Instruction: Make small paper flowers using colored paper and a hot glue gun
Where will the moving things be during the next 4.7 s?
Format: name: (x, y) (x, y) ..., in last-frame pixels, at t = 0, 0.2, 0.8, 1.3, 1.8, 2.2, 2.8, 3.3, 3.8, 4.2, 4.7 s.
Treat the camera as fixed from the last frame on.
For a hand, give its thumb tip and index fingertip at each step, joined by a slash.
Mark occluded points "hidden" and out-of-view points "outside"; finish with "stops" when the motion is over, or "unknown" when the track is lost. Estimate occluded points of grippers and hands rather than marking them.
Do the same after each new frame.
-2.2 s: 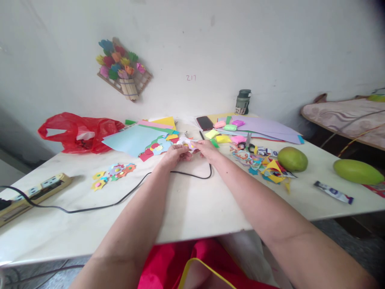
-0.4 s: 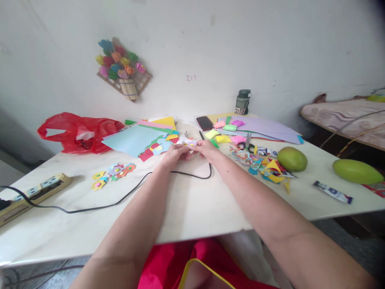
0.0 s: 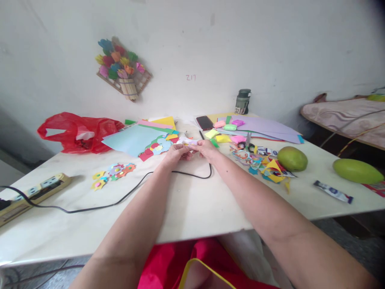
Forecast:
small purple paper flower with yellow center: (191, 146) (191, 145) (192, 147) (191, 148) (191, 146) (191, 145) (190, 144) (182, 142) (182, 142) (172, 147) (124, 163)
left hand: (191, 148)/(189, 152) (191, 147)/(189, 151) (192, 149)/(190, 152) (192, 149)/(190, 153) (192, 148)/(190, 152) (190, 148)/(189, 151) (189, 143)/(186, 149) (183, 140)/(180, 146) (183, 140)/(181, 146) (173, 145)/(167, 148) (125, 160)/(118, 156)
right hand: (188, 146)/(192, 148) (189, 142)/(191, 147) (189, 144)/(192, 147) (190, 144)/(193, 147) (189, 146)/(192, 148) (190, 140)/(192, 146) (190, 140)/(190, 146) (200, 138)/(201, 141) (196, 139)/(195, 144) (178, 156)/(179, 159) (169, 159)/(170, 163)

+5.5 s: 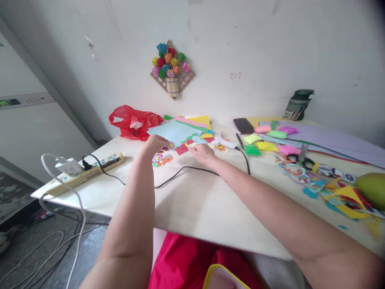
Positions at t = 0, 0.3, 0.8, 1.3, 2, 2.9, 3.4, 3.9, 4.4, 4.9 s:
small purple paper flower with yellow center: (172, 145) (154, 150) (153, 155) (158, 154) hidden hidden hidden hidden hidden hidden
small pale paper cutout: hidden hidden hidden hidden hidden hidden (215, 144) (220, 143) (225, 142) (227, 145)
left hand: (173, 145)/(170, 145) (155, 150)/(152, 150) (154, 156)/(151, 155) (158, 151)/(156, 150) (141, 148)/(144, 147) (216, 139)/(210, 141) (216, 143)/(212, 147) (217, 139)/(215, 144) (217, 137)/(218, 139) (224, 142)/(220, 154)
right hand: (189, 148)/(192, 157) (177, 158)/(175, 154) (164, 160)/(163, 157) (166, 159)/(165, 155) (165, 146)/(163, 150) (210, 141)/(211, 147) (214, 143)/(217, 150) (218, 139)/(216, 149) (225, 138)/(226, 140) (232, 135)/(234, 142)

